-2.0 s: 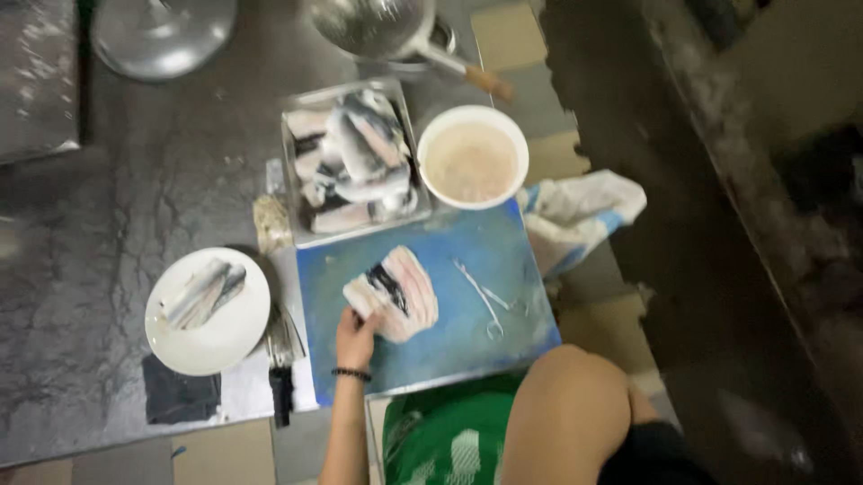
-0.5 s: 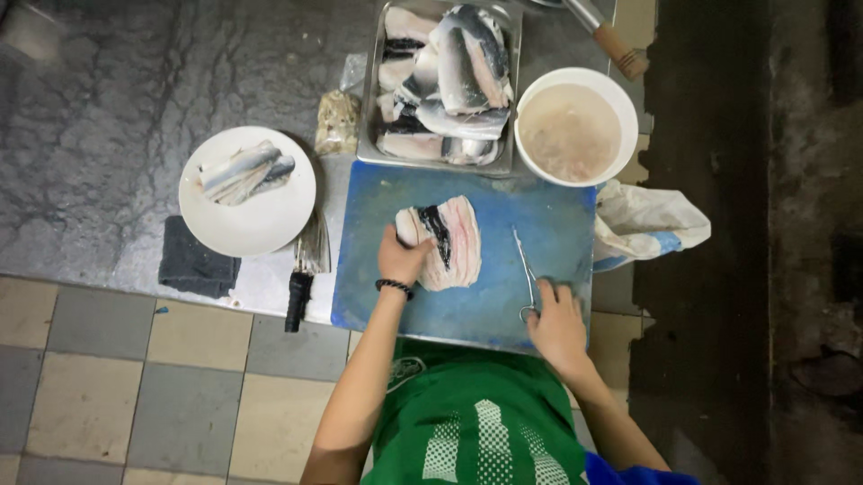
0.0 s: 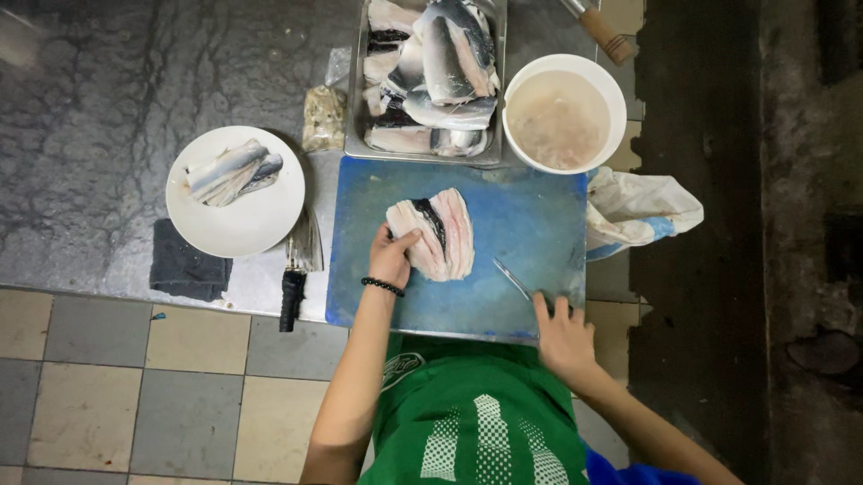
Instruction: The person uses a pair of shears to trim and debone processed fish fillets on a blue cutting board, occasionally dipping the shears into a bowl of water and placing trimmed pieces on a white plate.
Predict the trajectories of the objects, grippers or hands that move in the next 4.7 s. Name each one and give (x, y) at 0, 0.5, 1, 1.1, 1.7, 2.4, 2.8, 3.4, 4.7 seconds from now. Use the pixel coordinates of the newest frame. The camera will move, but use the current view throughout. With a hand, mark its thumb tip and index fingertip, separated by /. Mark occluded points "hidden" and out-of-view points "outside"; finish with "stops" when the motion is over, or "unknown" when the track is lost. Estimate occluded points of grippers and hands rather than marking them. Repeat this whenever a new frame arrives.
scissor-like steel forceps (shears): (522, 290) (531, 294) (493, 304) (481, 309) (450, 275) (448, 282) (451, 290) (458, 296) (495, 238)
left hand: (416, 231)/(404, 213) (427, 236)/(411, 215) (411, 228)/(410, 216) (410, 228)/(408, 220) (410, 248)/(406, 242) (402, 245)/(408, 241) (406, 241)/(411, 245) (411, 249)/(410, 239) (410, 251)/(401, 239)
right hand: (549, 331)/(540, 295) (560, 339)/(556, 306) (502, 342)/(494, 309) (487, 333)/(478, 304) (462, 315)/(464, 272) (467, 328)/(463, 282) (468, 325)/(460, 284) (471, 333)/(470, 290) (496, 290)/(492, 255)

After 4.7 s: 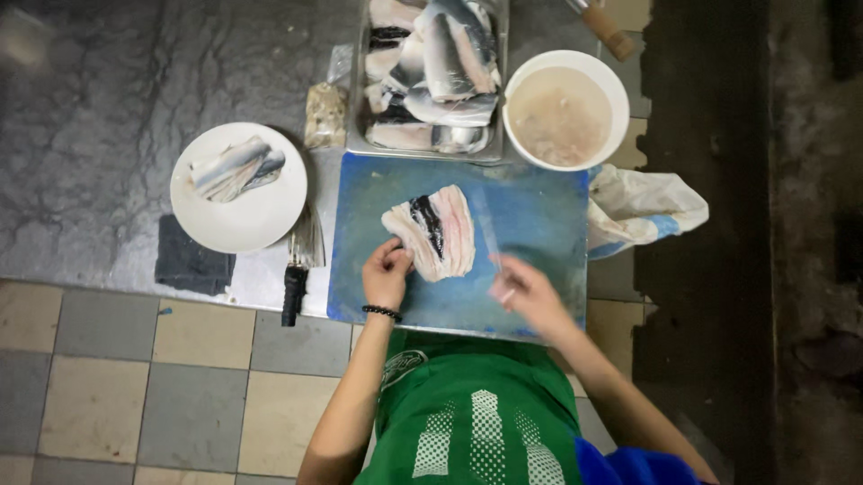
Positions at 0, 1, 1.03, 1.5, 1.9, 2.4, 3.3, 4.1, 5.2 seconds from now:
scissor-like steel forceps (shears): (491, 240) (449, 224) (446, 216) (442, 286) (439, 285) (455, 279) (478, 251) (440, 255) (503, 230)
left hand: (407, 254)/(399, 242) (409, 263)/(399, 243) (409, 263)/(399, 242) (411, 262)/(399, 242) (413, 262)/(399, 241) (408, 268)/(397, 245) (404, 233)/(400, 223) (407, 235)/(401, 224) (406, 224)/(403, 220)
right hand: (492, 291)/(488, 256) (483, 241)/(459, 217) (481, 245)/(461, 216) (445, 334)/(451, 286) (433, 320)/(443, 279) (461, 277)/(445, 281) (478, 282)/(473, 265) (439, 286)/(438, 275) (513, 253)/(490, 250)

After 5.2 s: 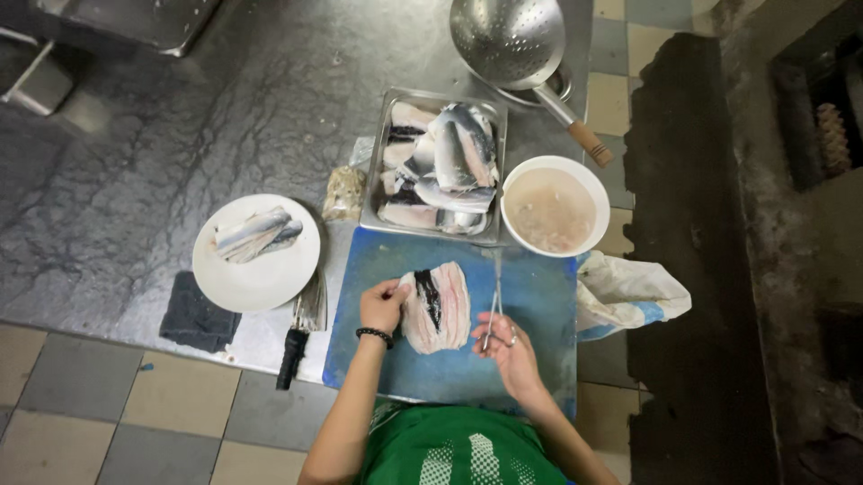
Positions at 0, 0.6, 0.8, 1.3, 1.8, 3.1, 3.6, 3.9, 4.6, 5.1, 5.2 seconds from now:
scissor-like steel forceps (shears): (496, 299) (451, 325) (437, 314) (423, 331) (421, 328) (428, 339) (427, 366) (433, 368) (446, 378) stops
left hand: (408, 289)/(405, 286) (399, 291)/(397, 287) (402, 289)/(399, 281) (401, 288)/(401, 281) (405, 291)/(404, 283) (409, 303)/(408, 295) (404, 304)/(399, 299) (398, 307)/(396, 300) (408, 323)/(404, 315) (413, 334)/(412, 329) (413, 334)/(411, 328)
right hand: (505, 320)/(484, 317) (457, 340)/(447, 332) (435, 352)/(435, 340) (420, 356)/(427, 332) (419, 360)/(427, 333) (428, 381)/(442, 347) (422, 384)/(422, 367) (436, 394)/(433, 383) (449, 404)/(443, 395) (455, 409)/(451, 400) (458, 416)/(457, 405)

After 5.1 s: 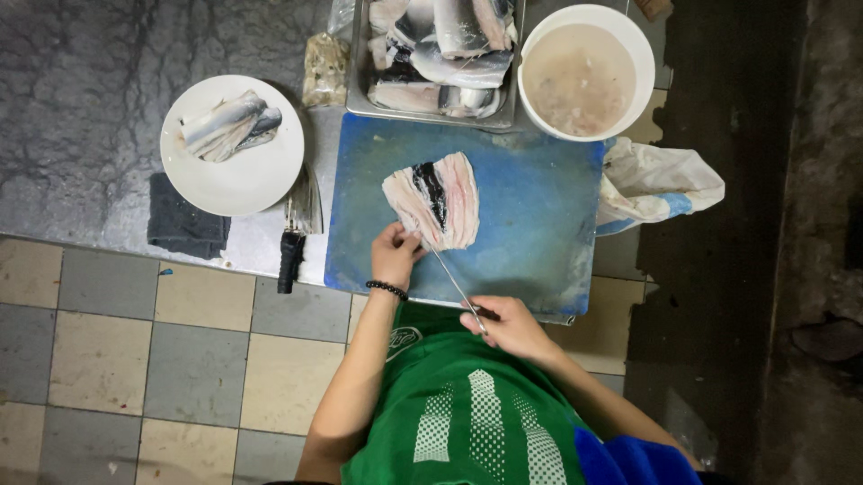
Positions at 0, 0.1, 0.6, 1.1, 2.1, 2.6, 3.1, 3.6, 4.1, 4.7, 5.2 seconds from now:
scissor-like steel forceps (shears): (456, 284) (457, 285) (459, 282) (455, 281) (450, 276) (465, 263) (461, 271) (461, 280) (476, 286) (458, 282) (454, 269)
left hand: (418, 235)/(416, 228) (418, 234)/(415, 227) (427, 235)/(420, 223) (420, 237)/(411, 230) (416, 240)/(410, 233) (424, 232)/(421, 232) (429, 237)/(422, 237) (418, 229)/(414, 237) (419, 229)/(415, 239) (412, 224)/(406, 213) (415, 224)/(405, 216)
right hand: (464, 318)/(460, 306) (467, 324)/(466, 311) (471, 317)/(465, 309) (460, 319)/(460, 300) (454, 300)/(451, 294) (507, 259)/(479, 260) (474, 307)/(478, 273) (483, 302)/(470, 294) (493, 322)/(485, 296) (463, 311)/(464, 290) (460, 292)/(458, 279)

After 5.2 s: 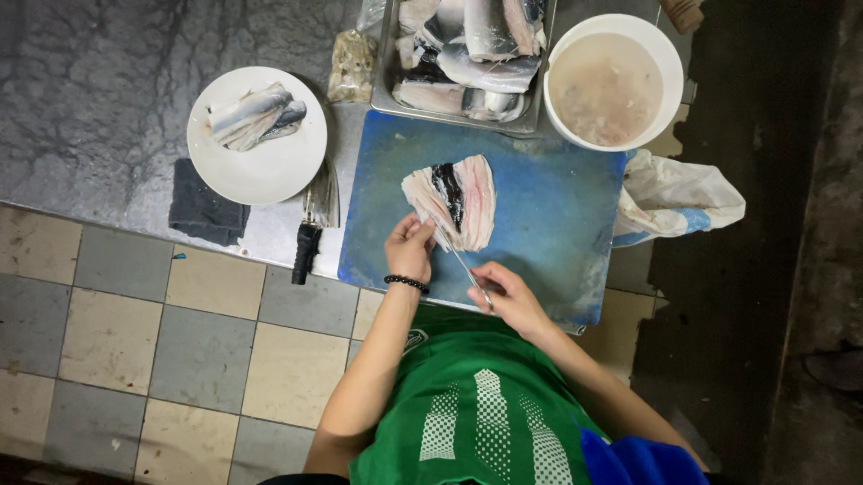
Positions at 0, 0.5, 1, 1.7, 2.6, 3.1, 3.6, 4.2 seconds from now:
scissor-like steel forceps (shears): (467, 269) (467, 263) (469, 260) (470, 271) (460, 258) (454, 251) (465, 241) (461, 240)
left hand: (429, 222)/(420, 213) (426, 215)/(427, 207) (434, 217)/(427, 206) (422, 199)/(414, 193) (422, 199)/(417, 191) (428, 199)/(427, 195) (427, 200)/(424, 191) (417, 191)/(425, 189)
right hand: (472, 293)/(470, 279) (494, 264)/(472, 267) (477, 290)/(485, 253) (478, 303)/(476, 279) (463, 283)/(465, 271) (474, 271)/(464, 270) (477, 277)/(536, 221) (478, 271)/(467, 259)

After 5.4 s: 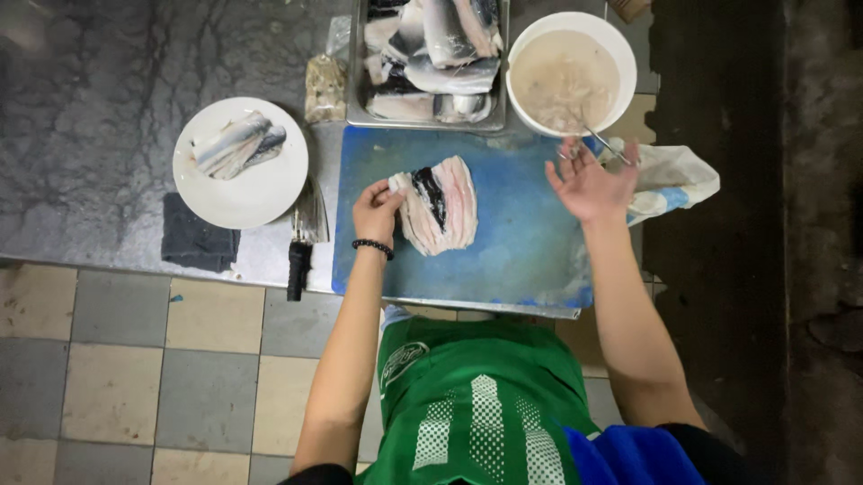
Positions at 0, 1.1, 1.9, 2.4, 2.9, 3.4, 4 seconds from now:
scissor-like steel forceps (shears): (593, 137) (436, 244) (443, 221) (435, 236) (428, 198) (430, 237) (440, 237)
right hand: (633, 138)/(573, 139) (439, 280)/(446, 253) (475, 233)/(483, 219) (455, 258)/(444, 246) (453, 245)/(439, 222) (440, 278)/(441, 250) (458, 245)/(438, 241)

